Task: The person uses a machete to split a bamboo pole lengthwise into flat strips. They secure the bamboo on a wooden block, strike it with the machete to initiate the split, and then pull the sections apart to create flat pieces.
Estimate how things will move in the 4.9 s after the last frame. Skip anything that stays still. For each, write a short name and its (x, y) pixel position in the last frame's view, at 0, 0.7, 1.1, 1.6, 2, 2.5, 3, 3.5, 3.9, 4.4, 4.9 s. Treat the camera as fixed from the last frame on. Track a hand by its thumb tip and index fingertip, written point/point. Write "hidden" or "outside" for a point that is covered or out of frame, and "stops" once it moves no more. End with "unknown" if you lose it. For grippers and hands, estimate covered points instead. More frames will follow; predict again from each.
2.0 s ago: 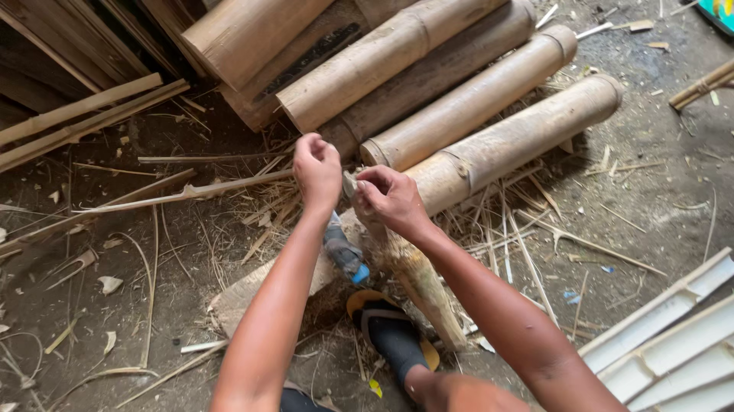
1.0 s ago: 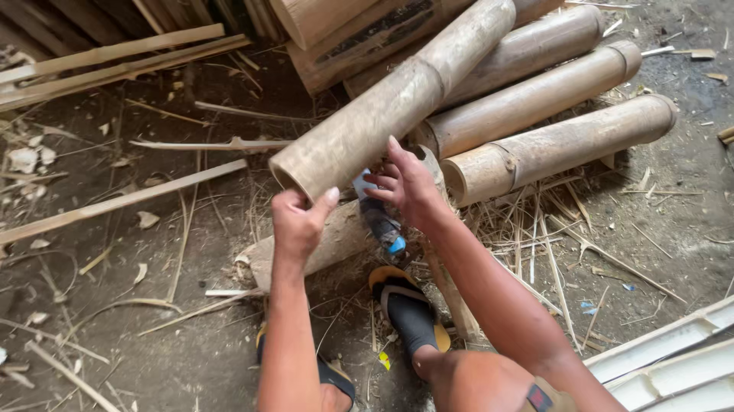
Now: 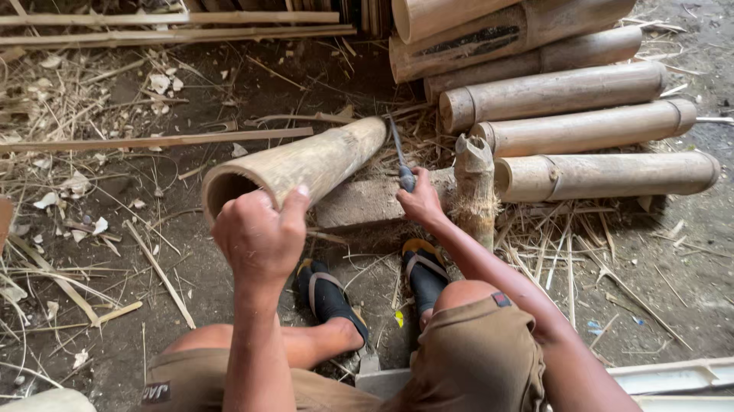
thick hollow bamboo section: (304, 166) (282, 213) (311, 201) (303, 201) (295, 195) (277, 175) (280, 184) (292, 184) (273, 184) (276, 185) (276, 171)
machete with dark handle: (400, 154) (327, 147) (340, 136) (326, 136) (355, 140) (396, 153) (395, 154) (366, 143) (360, 145) (364, 149) (360, 139)
left hand: (301, 193)/(286, 219) (311, 178)/(288, 194) (313, 161)/(292, 185) (297, 174)/(279, 193) (296, 166)/(278, 188) (248, 147)/(244, 174) (251, 150)/(248, 177) (278, 125)/(282, 162) (258, 121)/(269, 162) (257, 118)/(266, 152) (236, 122)/(246, 152)
right hand: (405, 200)/(416, 177) (390, 211)/(391, 191) (376, 222)/(384, 206) (377, 222)/(378, 202) (386, 212)/(387, 197) (408, 207)/(413, 198) (416, 201)/(422, 193) (387, 209)/(388, 189) (382, 208)/(382, 188) (389, 205)/(389, 195) (391, 201)/(392, 186)

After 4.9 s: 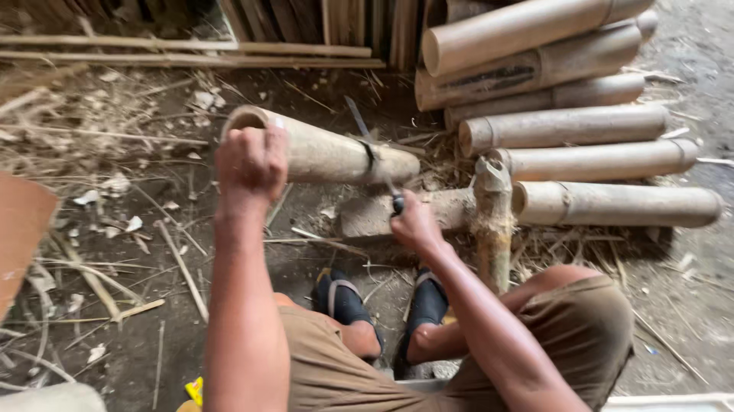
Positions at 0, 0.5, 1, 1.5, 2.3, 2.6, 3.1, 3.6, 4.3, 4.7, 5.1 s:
thick hollow bamboo section: (323, 154) (301, 169) (334, 156) (325, 153) (330, 149) (339, 153) (330, 152) (320, 155) (322, 156) (314, 163) (338, 152)
machete with dark handle: (375, 154) (394, 176) (347, 142) (359, 158) (401, 172) (352, 150) (399, 162) (409, 175) (331, 172) (362, 175) (413, 179)
left hand: (273, 127)/(276, 157) (236, 138)/(251, 174) (300, 113)/(303, 147) (283, 113)/(287, 147) (282, 95)/(284, 120) (311, 108)/(308, 140) (286, 108)/(287, 131) (255, 107)/(265, 140) (248, 108)/(260, 138) (243, 119)/(255, 145) (306, 130)/(299, 145)
right hand: (401, 215)/(401, 201) (417, 220)/(423, 216) (378, 227)/(387, 217) (391, 238)/(392, 222) (410, 229)/(415, 221) (389, 226)/(394, 216) (415, 221)/(416, 211) (416, 225)/(422, 225) (382, 244)/(382, 219) (405, 236)/(405, 221) (424, 228)/(428, 221)

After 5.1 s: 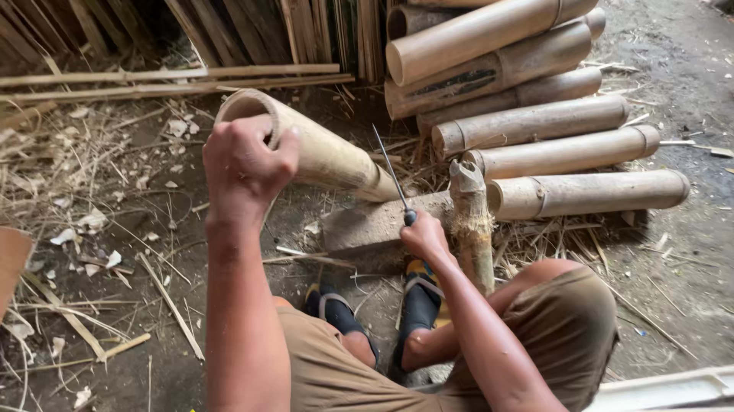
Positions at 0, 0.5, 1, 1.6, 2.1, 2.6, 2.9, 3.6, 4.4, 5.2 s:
thick hollow bamboo section: (314, 152) (301, 150) (293, 150) (287, 150) (282, 151) (279, 157) (280, 156) (285, 163) (277, 171) (311, 164)
machete with dark handle: (393, 179) (366, 168) (346, 155) (310, 159) (331, 156) (347, 166) (326, 161) (343, 171) (316, 188) (381, 179)
left hand: (281, 132)/(275, 148) (273, 133)/(268, 153) (246, 124)/(253, 150) (248, 119)/(247, 143) (234, 128)/(239, 151) (218, 128)/(227, 156) (220, 131)/(228, 156) (224, 135)/(240, 160) (207, 136)/(216, 160) (264, 123)/(252, 144)
right hand: (407, 226)/(410, 219) (384, 228)/(386, 217) (368, 217)/(369, 210) (357, 233)/(360, 220) (363, 228)/(363, 216) (365, 226)/(365, 214) (363, 233)/(362, 224) (370, 237)/(372, 225) (362, 244)/(359, 229) (391, 232)/(398, 228)

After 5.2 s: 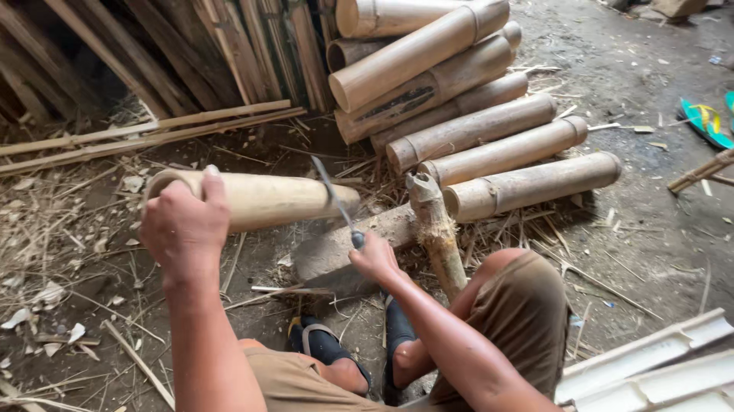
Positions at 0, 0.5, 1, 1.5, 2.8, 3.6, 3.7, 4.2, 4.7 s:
thick hollow bamboo section: (259, 200) (257, 198) (255, 194) (247, 197) (239, 209) (241, 214) (240, 223) (243, 210) (256, 209)
machete with dark handle: (337, 201) (307, 198) (293, 195) (288, 199) (340, 201) (305, 205) (268, 227) (309, 204) (327, 199)
left hand: (204, 168)/(196, 191) (195, 156)/(194, 179) (195, 146)/(202, 170) (176, 159)/(187, 181) (145, 184)/(168, 206) (139, 187)/(156, 211) (145, 189)/(160, 217) (146, 187)/(171, 210) (218, 186)/(208, 217)
right hand: (356, 252)/(362, 246) (345, 253)/(354, 241) (348, 258)/(347, 250) (343, 256)/(345, 244) (374, 245)/(380, 240) (345, 260)/(343, 253) (341, 275)/(336, 266) (352, 268)/(351, 257) (348, 258)/(351, 251)

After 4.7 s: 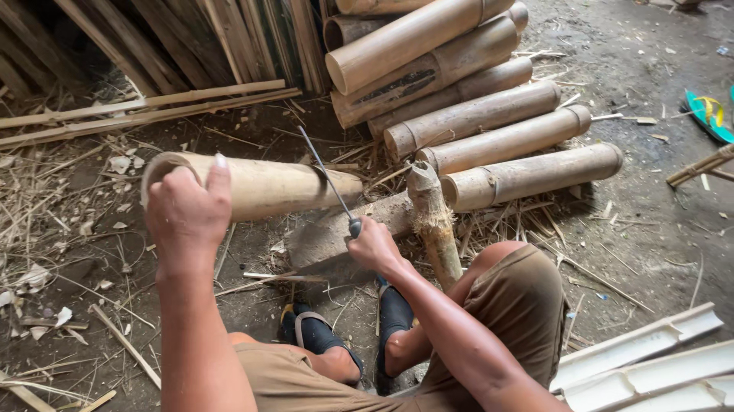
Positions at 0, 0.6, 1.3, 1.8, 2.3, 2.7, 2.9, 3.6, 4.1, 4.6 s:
thick hollow bamboo section: (257, 189) (256, 178) (241, 178) (245, 182) (239, 185) (238, 188) (239, 178) (243, 185) (238, 181) (227, 169)
machete with dark handle: (330, 181) (278, 186) (306, 174) (285, 190) (302, 183) (327, 186) (344, 190) (266, 190) (303, 182) (347, 189)
left hand: (218, 165)/(209, 197) (195, 148)/(188, 171) (168, 150)/(175, 166) (174, 158)/(179, 177) (166, 167)/(174, 184) (167, 169)/(174, 183) (193, 159)/(193, 169) (186, 142)/(203, 172) (174, 132)/(193, 166) (145, 119)/(167, 153)
right hand: (351, 241)/(354, 234) (344, 248)/(341, 232) (343, 235)/(342, 226) (344, 246)/(344, 232) (340, 246)/(342, 233) (353, 245)/(357, 237) (355, 243)/(365, 237) (326, 260)/(334, 250) (337, 244)/(342, 232) (361, 228)/(366, 229)

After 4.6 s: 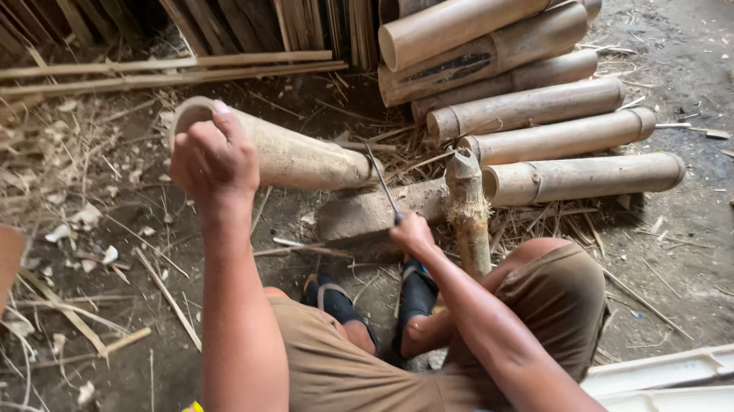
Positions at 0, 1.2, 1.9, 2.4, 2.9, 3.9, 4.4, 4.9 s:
thick hollow bamboo section: (281, 153) (295, 156) (305, 166) (302, 172) (296, 170) (312, 159) (292, 167) (292, 157)
machete with dark handle: (384, 185) (315, 176) (364, 175) (389, 195) (372, 190) (367, 184) (362, 193) (352, 178)
left hand: (216, 99)/(229, 133) (225, 107)/(243, 143) (236, 109)/(253, 140) (221, 107)/(241, 139) (203, 113)/(225, 142) (290, 126)/(275, 146) (246, 115)/(247, 143) (248, 106)/(253, 138)
right hand: (394, 225)/(399, 227) (371, 242)/(375, 231) (384, 235)/(386, 225) (403, 242)/(405, 233) (390, 239)/(393, 232) (386, 241)/(390, 240) (380, 247)/(381, 243) (371, 246)/(377, 240)

